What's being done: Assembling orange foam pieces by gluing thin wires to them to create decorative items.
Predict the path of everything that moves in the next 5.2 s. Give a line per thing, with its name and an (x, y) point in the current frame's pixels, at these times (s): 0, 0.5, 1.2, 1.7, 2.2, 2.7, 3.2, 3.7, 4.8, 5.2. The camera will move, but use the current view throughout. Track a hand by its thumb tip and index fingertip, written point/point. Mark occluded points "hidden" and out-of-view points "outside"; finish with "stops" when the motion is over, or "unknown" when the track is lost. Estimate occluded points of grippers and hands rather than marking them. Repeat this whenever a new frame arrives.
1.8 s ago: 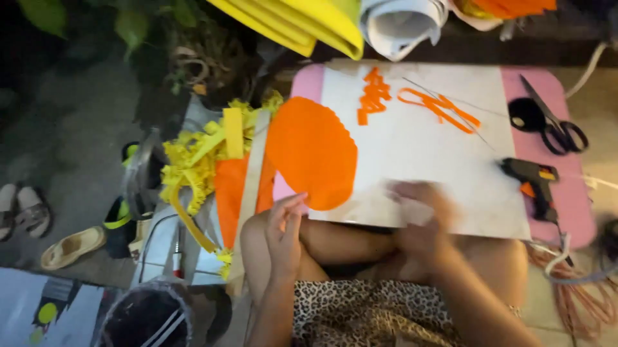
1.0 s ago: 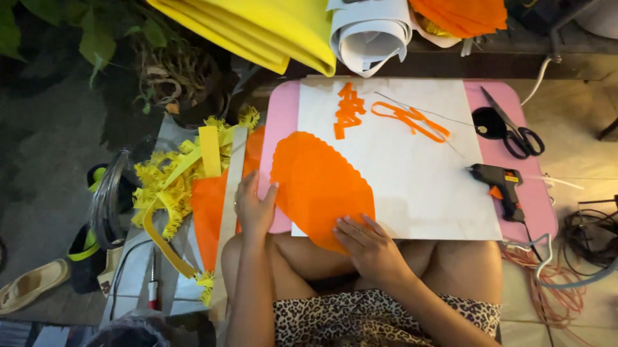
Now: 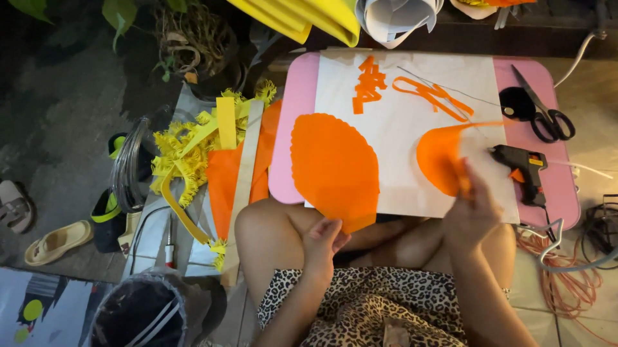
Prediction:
orange scalloped foam petal: (446, 157) (343, 177) (374, 158) (350, 191) (335, 194) (392, 165) (342, 190) (346, 195) (403, 156) (407, 155)
orange scalloped foam petal: (334, 173) (315, 168) (327, 179) (319, 170) (296, 192) (330, 194) (318, 192) (319, 197) (296, 163) (296, 163)
left hand: (336, 220)/(338, 223) (336, 232)/(328, 231) (324, 224)/(327, 228) (341, 228)/(340, 230) (332, 233)/(337, 222) (336, 235)/(339, 231) (312, 225)/(315, 211) (308, 206)/(320, 201) (327, 141)/(321, 128) (375, 121)/(372, 107)
right hand: (472, 182)/(472, 165) (365, 231)/(348, 220) (415, 195)/(412, 193) (375, 228)/(366, 213) (364, 244)/(348, 234) (433, 196)/(438, 187) (369, 226)/(362, 217) (369, 240)/(366, 232) (403, 210)/(410, 185) (398, 212)/(411, 180)

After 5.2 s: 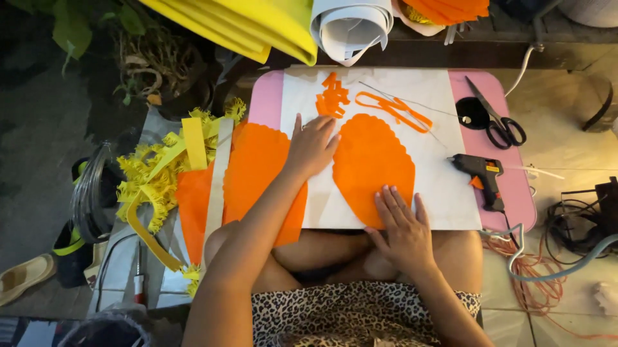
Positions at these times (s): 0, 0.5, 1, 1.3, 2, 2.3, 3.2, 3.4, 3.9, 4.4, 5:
thin metal wire: (408, 101) (408, 101) (408, 101) (408, 101) (408, 101) (408, 101) (406, 101) (411, 98) (398, 100) (337, 187) (339, 187)
left hand: (339, 137)/(337, 123) (357, 157)/(355, 138) (375, 195)/(375, 174) (376, 196)/(376, 173) (376, 195)/(374, 172) (374, 196)/(372, 172) (365, 199)/(365, 177) (364, 198)/(365, 178) (363, 199)/(364, 176) (338, 189)/(343, 183) (352, 199)/(357, 192)
right hand: (366, 228)/(376, 195) (362, 232)/(372, 198) (383, 226)/(388, 217) (480, 197)/(483, 189) (487, 198)/(502, 197) (487, 198)/(503, 198) (423, 98)/(426, 95) (430, 99)/(432, 101) (413, 116)/(417, 113) (373, 230)/(372, 227) (379, 232)/(376, 227)

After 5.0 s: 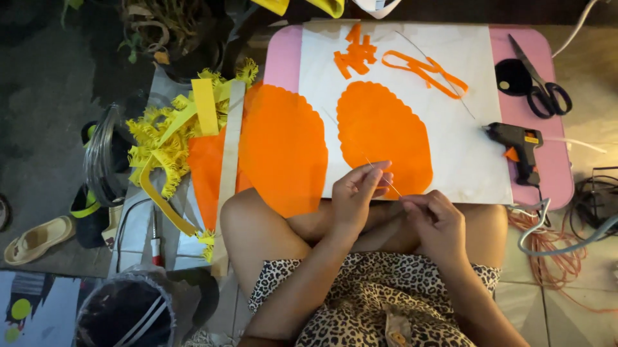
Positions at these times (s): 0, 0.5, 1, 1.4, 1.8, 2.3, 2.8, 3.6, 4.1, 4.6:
thin metal wire: (363, 156) (367, 147) (374, 142) (369, 142) (369, 140) (368, 139) (367, 140) (359, 147) stops
left hand: (378, 169)/(383, 161) (392, 176)/(393, 169) (398, 174)/(399, 167) (396, 171)/(397, 167) (400, 174)/(402, 168) (400, 176)/(402, 170) (396, 174)/(400, 169) (371, 159)/(375, 154) stops
right hand: (405, 204)/(402, 199) (407, 202)/(404, 198) (410, 199)/(404, 193) (413, 194)/(411, 187) (410, 200)/(408, 192) (410, 204)/(408, 196) (411, 203)/(409, 196) (413, 203)/(412, 195) stops

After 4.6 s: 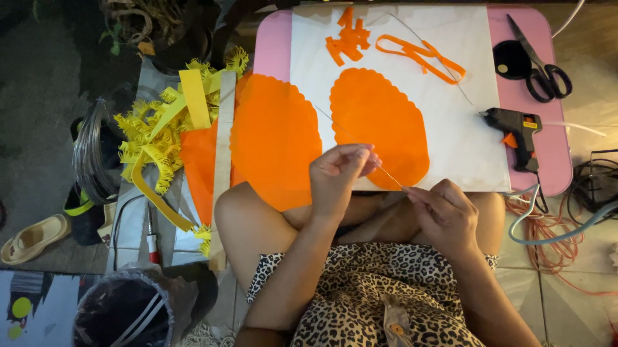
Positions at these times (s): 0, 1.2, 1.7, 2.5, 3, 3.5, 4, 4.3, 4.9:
thin metal wire: (351, 139) (350, 148) (367, 138) (346, 136) (351, 128) (355, 142) (350, 131) (353, 139) (356, 145)
left hand: (366, 151)/(370, 147) (326, 127)/(331, 122) (388, 161)/(386, 155) (365, 152)/(365, 146) (388, 165)/(386, 158) stops
right hand: (412, 195)/(409, 190) (414, 200)/(410, 194) (412, 192)/(410, 186) (424, 183)/(420, 176) (405, 189)/(404, 179) (400, 192)/(399, 181) (407, 189)/(400, 181) stops

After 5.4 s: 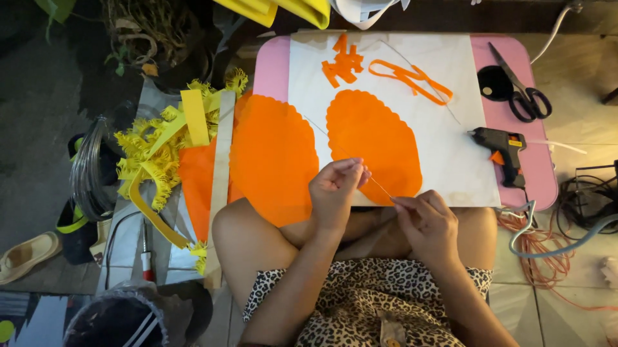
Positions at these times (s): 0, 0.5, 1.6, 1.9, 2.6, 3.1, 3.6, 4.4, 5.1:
thin metal wire: (346, 150) (365, 157) (366, 158) (364, 158) (368, 162) (360, 160) (359, 164) (364, 166) (329, 159)
left hand: (359, 167)/(359, 161) (385, 180)/(381, 175) (385, 181)/(381, 174) (381, 179)/(378, 172) (381, 181)/(380, 175) (371, 174)/(368, 168) (372, 176)/(368, 170) (381, 183)/(378, 176) (333, 165)/(334, 161)
right hand: (398, 204)/(397, 198) (396, 202)/(395, 198) (390, 203)/(388, 201) (389, 203)/(388, 201) (390, 206)/(388, 204) (390, 207)/(388, 202) (394, 200)/(390, 197) (392, 196)/(392, 195) (379, 209)/(376, 205)

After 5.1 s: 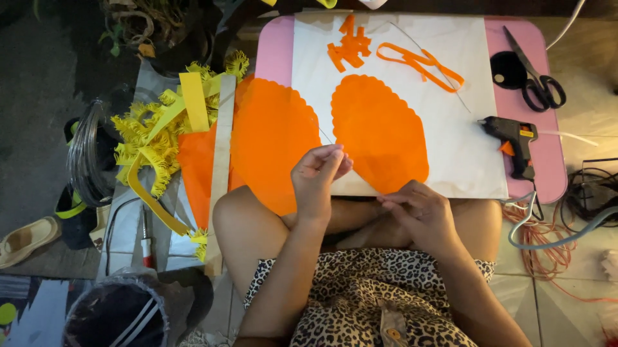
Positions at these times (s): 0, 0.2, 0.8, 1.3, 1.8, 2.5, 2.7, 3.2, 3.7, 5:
thin metal wire: (334, 147) (334, 147) (353, 158) (352, 155) (337, 150) (357, 154) (361, 149) (365, 140) (366, 139) (376, 155)
left hand: (338, 153)/(339, 149) (341, 155)/(342, 151) (366, 170)/(366, 166) (358, 163)/(358, 159) (341, 153)/(340, 149) (368, 167)/(364, 162) (364, 160)/(362, 153) (358, 161)/(353, 136) (360, 158)/(357, 128) (374, 152)/(357, 129)
right hand: (384, 200)/(382, 195) (383, 204)/(381, 199) (392, 206)/(388, 205) (390, 205)/(386, 202) (390, 201)/(390, 197) (388, 193)/(388, 190) (394, 188)/(394, 185) (381, 161)/(377, 152) (379, 155)/(377, 149) (426, 199)/(425, 196)

